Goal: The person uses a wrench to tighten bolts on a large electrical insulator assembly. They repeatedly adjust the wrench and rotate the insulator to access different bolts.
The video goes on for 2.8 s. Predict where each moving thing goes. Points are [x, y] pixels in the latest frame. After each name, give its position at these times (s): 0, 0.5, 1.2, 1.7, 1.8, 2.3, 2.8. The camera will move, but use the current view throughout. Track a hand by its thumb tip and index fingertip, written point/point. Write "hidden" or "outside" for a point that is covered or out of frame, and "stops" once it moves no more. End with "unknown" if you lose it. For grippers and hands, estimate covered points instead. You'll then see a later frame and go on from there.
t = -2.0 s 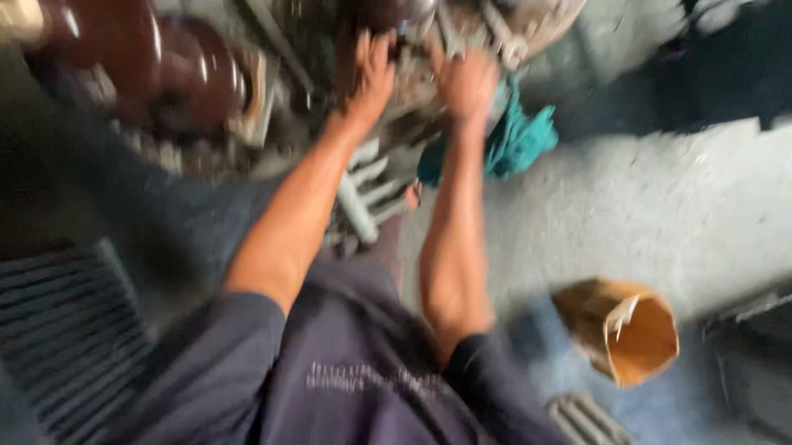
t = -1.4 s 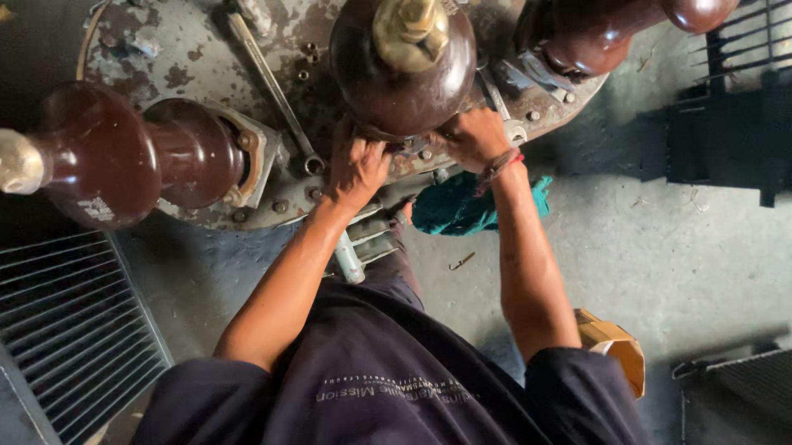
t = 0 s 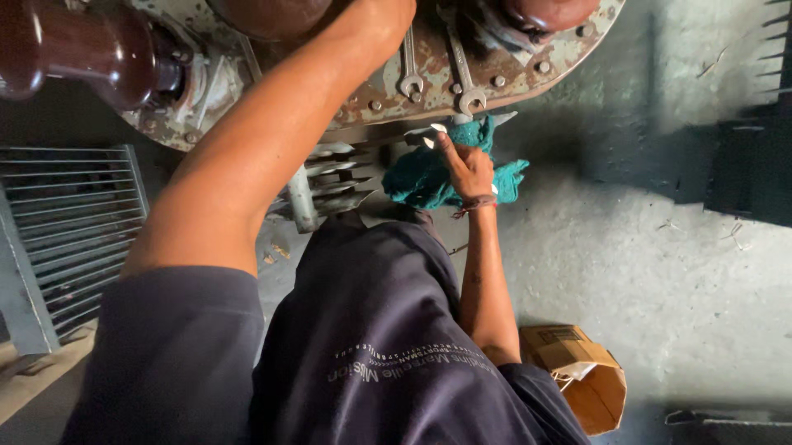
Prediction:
steel open-ended wrench: [460, 159] [453, 157] [471, 123] [469, 140] [473, 140] [483, 133] [463, 36]
left hand: [386, 32]/[381, 14] [405, 37]/[404, 14] [410, 19]/outside [413, 30]/outside [411, 30]/outside [401, 98]/[379, 57] [416, 76]/[388, 33]
right hand: [443, 139]/[449, 165] [434, 136]/[447, 163] [453, 92]/[456, 111] [457, 117]/[456, 136] [460, 117]/[459, 138] [473, 112]/[474, 141] [448, 24]/[455, 60]

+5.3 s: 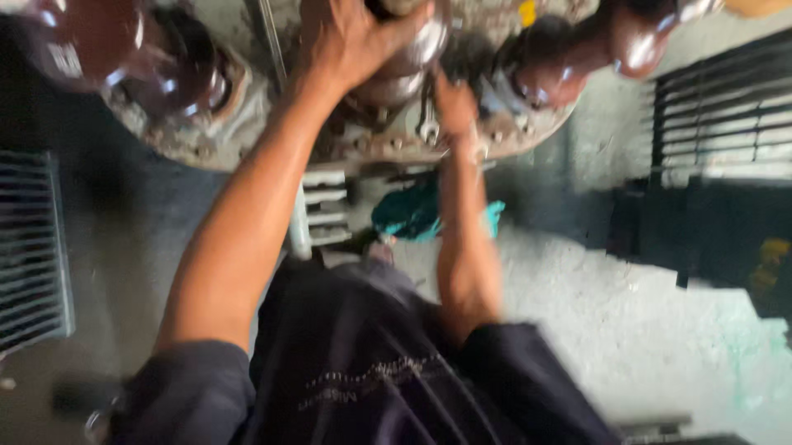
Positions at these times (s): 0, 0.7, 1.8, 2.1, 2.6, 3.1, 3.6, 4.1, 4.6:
steel open-ended wrench: [450, 94] [460, 68] [429, 93] [438, 107] [447, 76] [423, 106] [455, 91] [438, 114] [446, 109]
left hand: [424, 18]/outside [423, 11]/outside [412, 0]/outside [412, 22]/outside [405, 9]/outside [421, 24]/outside [406, 4]/outside [407, 14]/outside [412, 29]/outside
right hand: [435, 70]/[436, 58] [440, 69]/[438, 54] [423, 63]/[430, 66] [422, 91]/[423, 99] [427, 60]/[447, 82] [423, 95]/[421, 113] [437, 72]/[456, 100] [432, 101]/[434, 125] [433, 107]/[435, 108]

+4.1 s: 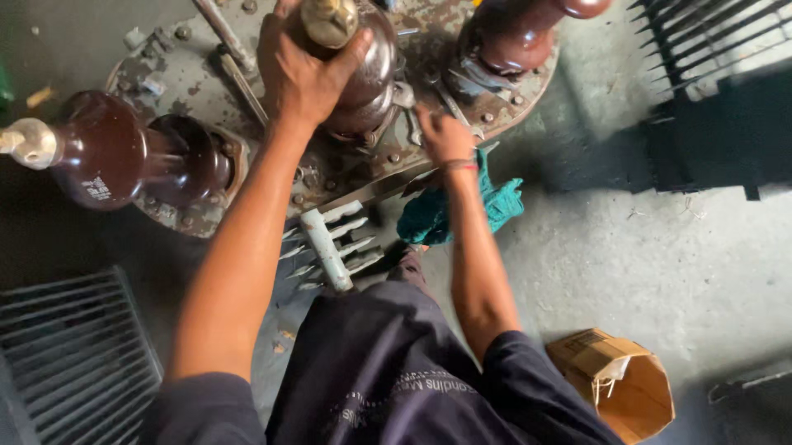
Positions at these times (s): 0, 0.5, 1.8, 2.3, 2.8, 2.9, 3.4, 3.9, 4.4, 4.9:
steel open-ended wrench: [424, 117] [430, 111] [439, 76] [444, 75] [453, 69] [455, 54] [474, 216] [382, 221] [344, 193] [371, 206]
right hand: [414, 108]/[425, 129] [417, 114]/[420, 114] [402, 82]/[423, 81] [401, 71]/[439, 71] [412, 60]/[433, 55] [428, 45]/[444, 46] [481, 205]/[475, 235] [382, 221]/[378, 238] [346, 189]/[349, 215] [365, 213]/[367, 231]

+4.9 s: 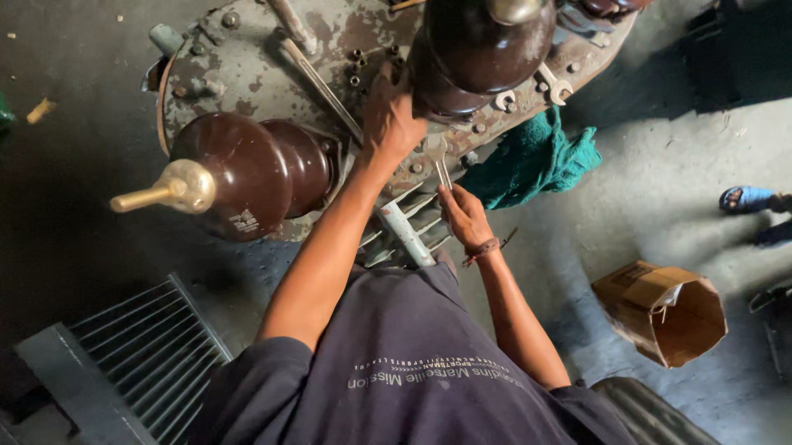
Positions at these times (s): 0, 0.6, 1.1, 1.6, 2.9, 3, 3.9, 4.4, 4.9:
steel open-ended wrench: [445, 180] [446, 193] [440, 201] [439, 206] [482, 217] [478, 218] [447, 147] [428, 149] [438, 142]
left hand: [423, 102]/[412, 59] [411, 108]/[395, 95] [415, 106]/[412, 74] [403, 102]/[414, 73] [427, 178]/[420, 152] [422, 182]/[417, 155] [448, 126]/[426, 112] [434, 132]/[419, 111] [449, 119]/[430, 106]
right hand: [442, 189]/[444, 206] [441, 199]/[442, 215] [436, 209]/[436, 219] [429, 212]/[437, 222] [480, 215]/[471, 232] [478, 217]/[469, 235] [452, 170]/[431, 173] [415, 168]/[389, 174] [447, 154]/[415, 157]

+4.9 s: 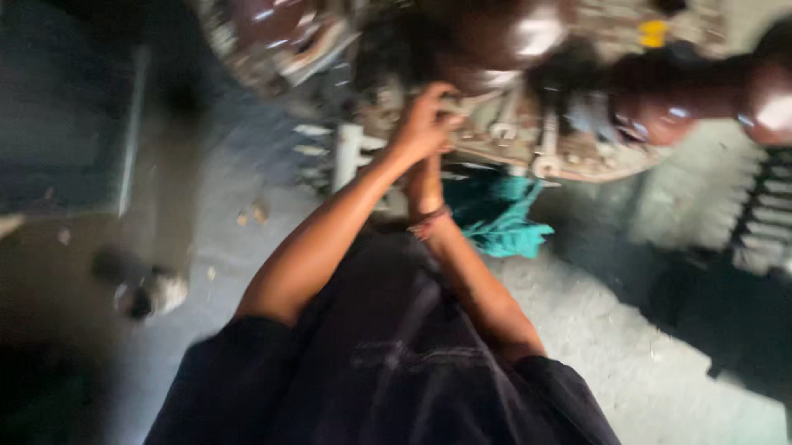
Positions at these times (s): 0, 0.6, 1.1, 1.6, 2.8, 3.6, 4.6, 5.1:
steel open-ended wrench: [436, 133] [453, 151] [463, 149] [481, 124] [484, 157] [482, 134] [486, 196] [506, 141]
left hand: [457, 119]/[453, 95] [460, 124]/[452, 98] [449, 108]/[440, 84] [461, 94]/[455, 75] [458, 97]/[450, 86] [449, 106]/[442, 89] [465, 94]/[441, 91] [464, 95]/[443, 96]
right hand: [432, 147]/[409, 130] [465, 164]/[447, 191] [462, 170]/[458, 149] [477, 125]/[473, 103] [491, 162]/[477, 192] [478, 149]/[474, 157] [482, 198]/[480, 217] [503, 155]/[487, 167]

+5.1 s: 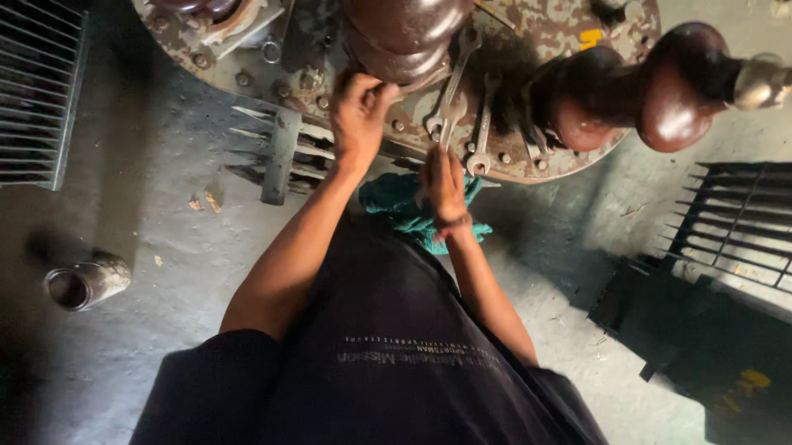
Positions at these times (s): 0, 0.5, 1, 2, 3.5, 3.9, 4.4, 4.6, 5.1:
steel open-ended wrench: [445, 138] [451, 105] [463, 110] [484, 101] [473, 44] [467, 119] [458, 142] [476, 75] [479, 105]
left hand: [399, 87]/[377, 87] [422, 114]/[408, 112] [452, 87]/[472, 116] [342, 142]/[353, 149] [310, 51]/[292, 11] [363, 70]/outside [365, 77]/outside [361, 73]/outside outside
right hand: [442, 152]/[427, 163] [452, 114]/[439, 118] [495, 139]/[476, 128] [567, 100]/[552, 86] [558, 32]/[563, 13] [545, 134]/[546, 125] [503, 167]/[502, 151] [515, 47]/[508, 37] [572, 111]/[573, 94]

